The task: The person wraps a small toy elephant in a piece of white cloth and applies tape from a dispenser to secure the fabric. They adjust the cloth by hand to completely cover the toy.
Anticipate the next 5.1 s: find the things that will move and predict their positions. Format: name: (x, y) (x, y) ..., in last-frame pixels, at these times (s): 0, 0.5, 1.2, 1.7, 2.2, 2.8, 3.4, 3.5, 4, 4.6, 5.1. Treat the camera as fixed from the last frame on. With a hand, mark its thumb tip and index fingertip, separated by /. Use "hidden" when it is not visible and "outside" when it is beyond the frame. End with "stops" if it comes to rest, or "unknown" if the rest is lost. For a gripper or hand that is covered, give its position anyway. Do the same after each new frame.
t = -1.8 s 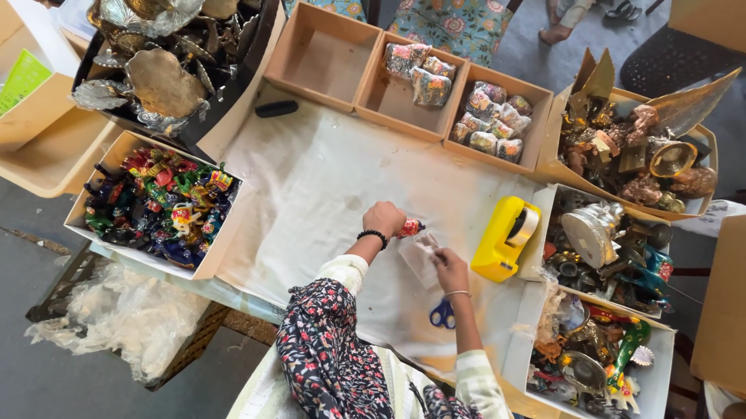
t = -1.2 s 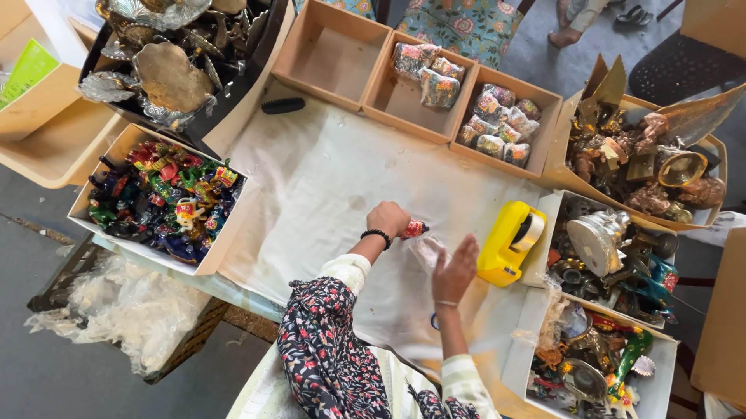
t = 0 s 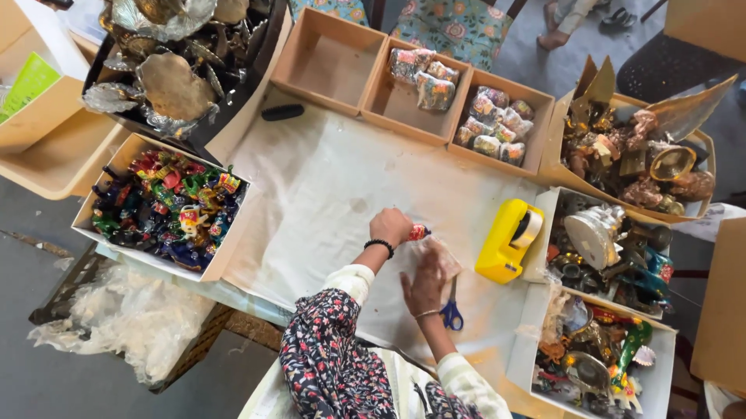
blue and red painted animal figurine: (417, 233) (417, 234) (409, 235) (409, 235) (409, 235) (394, 233) (396, 234) (397, 233) (394, 235) stops
small white cloth: (441, 258) (438, 262) (434, 279) (426, 284) (415, 276) (406, 223) (408, 231) (409, 230) (398, 233) (403, 230) (407, 226)
left hand: (402, 215)/(398, 223) (411, 205)/(403, 215) (428, 278)/(436, 271) (412, 284)/(420, 284) (397, 279)/(406, 274) (389, 235)/(388, 229) (388, 237)/(388, 231) (388, 238)/(389, 232) (389, 237)/(386, 233) (386, 239)/(388, 231) (386, 241)/(376, 220)
right hand: (403, 268)/(429, 246) (430, 292)/(439, 278) (432, 295)/(447, 285) (433, 293)/(429, 288) (416, 284)/(419, 272) (411, 252)/(410, 221) (404, 246)/(404, 222) (403, 248)/(406, 221) (394, 241)/(402, 227) (379, 238)/(393, 204) (408, 238)/(426, 193)

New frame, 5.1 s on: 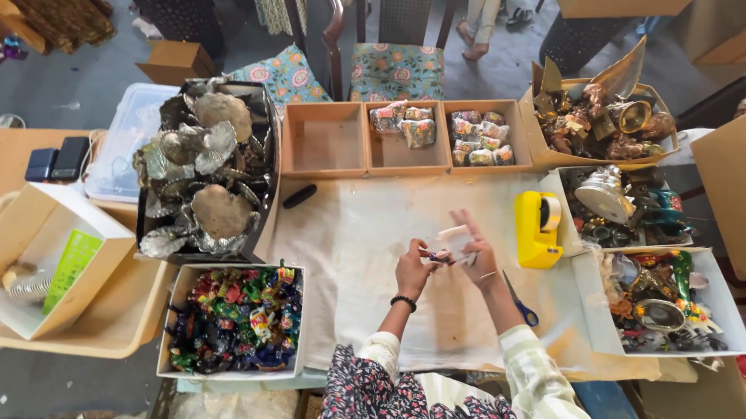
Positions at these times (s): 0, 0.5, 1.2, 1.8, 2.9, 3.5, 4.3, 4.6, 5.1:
blue and red painted animal figurine: (436, 256) (435, 255) (435, 254) (432, 253) (441, 283) (442, 287) (442, 285) (440, 284) (445, 272)
small white cloth: (456, 242) (446, 252) (452, 249) (438, 245) (460, 255) (455, 262) (444, 274) (442, 272) (449, 275)
left hand: (442, 263)/(425, 249) (439, 261)/(427, 253) (440, 258)/(429, 254) (436, 256)/(432, 252) (459, 289)/(456, 287) (466, 299)/(459, 294) (467, 303)/(460, 299) (463, 302)/(457, 297) (457, 295)/(456, 294)
right hand: (463, 251)/(459, 208) (446, 238)/(440, 219) (454, 249)/(455, 235) (442, 254)/(438, 242) (457, 267)/(456, 263) (449, 274)/(446, 263) (459, 278)/(443, 261) (453, 283)/(448, 262) (443, 291)/(438, 276)

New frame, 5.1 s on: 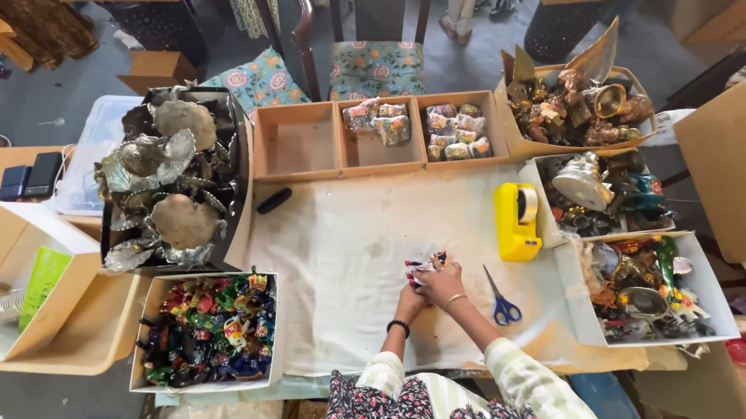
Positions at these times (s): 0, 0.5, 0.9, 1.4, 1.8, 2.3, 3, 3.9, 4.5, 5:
blue and red painted animal figurine: (424, 269) (421, 265) (403, 271) (385, 259) (390, 253) (398, 258) (416, 276) (397, 260) (382, 259) (375, 245)
small white cloth: (422, 271) (418, 276) (411, 273) (410, 255) (396, 250) hidden hidden (401, 227) (392, 233) (390, 241)
left hand: (433, 291)/(433, 290) (432, 289)/(433, 283) (393, 257)/(408, 267) (373, 249)/(374, 251) (382, 254)/(386, 253) (382, 251)/(393, 247) (404, 255)/(410, 245) (381, 243)/(393, 243) (367, 244)/(381, 240) (354, 241)/(367, 235)
right hand: (416, 288)/(412, 273) (420, 278)/(415, 276) (405, 276)/(402, 268) (412, 260)/(413, 243) (397, 264)/(403, 240) (402, 276)/(410, 248) (427, 242)/(421, 250) (404, 240)/(407, 219) (390, 254)/(400, 224) (384, 261)/(398, 231)

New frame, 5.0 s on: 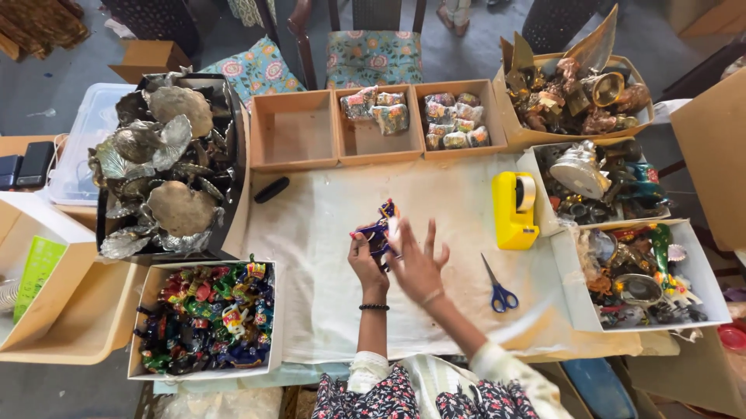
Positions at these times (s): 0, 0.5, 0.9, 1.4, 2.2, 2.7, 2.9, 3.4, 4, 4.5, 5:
blue and red painted animal figurine: (379, 235) (379, 229) (389, 234) (385, 237) (375, 228) (377, 229) (377, 229) (408, 244) (402, 246) (394, 244) (389, 237)
small white cloth: (394, 230) (389, 244) hidden hidden hidden (426, 223) (422, 215) hidden hidden hidden hidden
left hand: (358, 231)/(371, 225) (360, 231)/(373, 224) (368, 227)/(379, 221) (371, 226)/(382, 219) (369, 228)/(381, 220) (372, 228)/(382, 221) (375, 229)/(384, 222) (392, 225)/(403, 226) (384, 229)/(396, 226) (378, 228)/(391, 223) (370, 223)/(383, 217)
right hand: (388, 251)/(402, 220) (394, 243)/(407, 215) (406, 211)/(417, 185) (385, 206)/(384, 178) (373, 238)/(374, 206) (380, 242)/(383, 211) (379, 228)/(376, 195) (412, 195)/(409, 174) (412, 199)/(420, 172) (401, 202)/(401, 175) (398, 209)/(397, 181)

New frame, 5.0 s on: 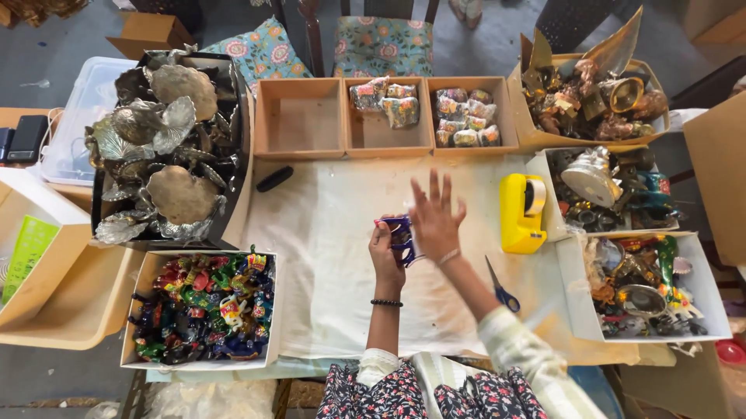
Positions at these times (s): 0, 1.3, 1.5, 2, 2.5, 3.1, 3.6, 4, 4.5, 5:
blue and red painted animal figurine: (400, 237) (386, 226) (404, 242) (405, 247) (416, 239) (407, 235) (415, 244) (410, 252) (392, 220) (388, 219)
small white cloth: hidden hidden (408, 211) (409, 214) (429, 208) (423, 225) (412, 212) (403, 214) (389, 234) (391, 245)
left hand: (381, 222)/(394, 217) (383, 225)/(398, 219) (380, 226)/(393, 218) (381, 231)/(394, 227) (393, 227)/(405, 220) (385, 228)/(399, 221) (395, 228)/(406, 225) (391, 231)/(402, 226) (374, 225)/(386, 219) (363, 226)/(375, 216)
right hand: (411, 210)/(412, 181) (390, 208)/(399, 178) (417, 181)/(430, 157) (419, 188)/(426, 166) (438, 174)/(435, 165) (431, 202)/(434, 186) (431, 181)/(447, 161) (422, 190)/(447, 168) (405, 215)/(429, 192) (398, 234)/(414, 218)

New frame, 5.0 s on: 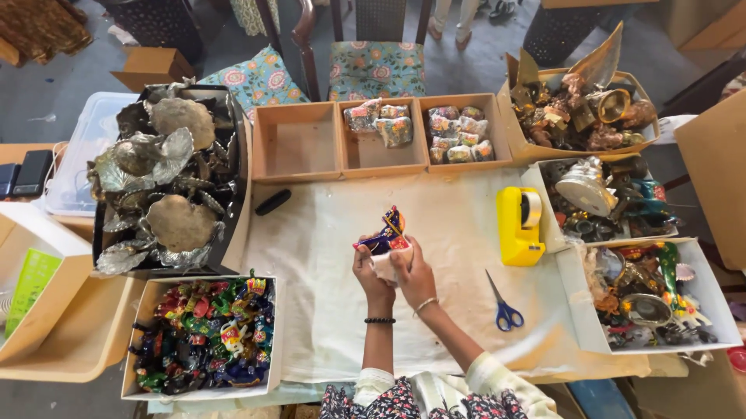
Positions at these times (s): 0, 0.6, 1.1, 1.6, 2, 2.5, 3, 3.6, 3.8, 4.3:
blue and red painted animal figurine: (384, 237) (374, 247) (382, 252) (396, 259) (403, 236) (403, 264) (431, 232) (428, 253) (433, 264) (430, 259)
small white cloth: (388, 263) (383, 276) (433, 233) (410, 239) (416, 257) (424, 239) (437, 251) (450, 263) (456, 276) (464, 284)
left hand: (359, 245)/(371, 235) (342, 255)/(355, 242) (349, 250)/(362, 239) (371, 250)/(385, 241) (385, 247)/(393, 242) (384, 244)/(402, 238) (455, 252)/(448, 239) (445, 257)/(435, 244) (451, 274)/(442, 259) (450, 289)/(441, 264)
right hand: (394, 252)/(409, 234) (378, 269)/(390, 239) (429, 236)/(439, 233) (395, 241)/(395, 226) (400, 251)/(412, 240) (400, 243)/(390, 227) (441, 241)/(418, 242) (458, 244)/(432, 247) (461, 254)/(448, 257) (465, 268)/(454, 265)

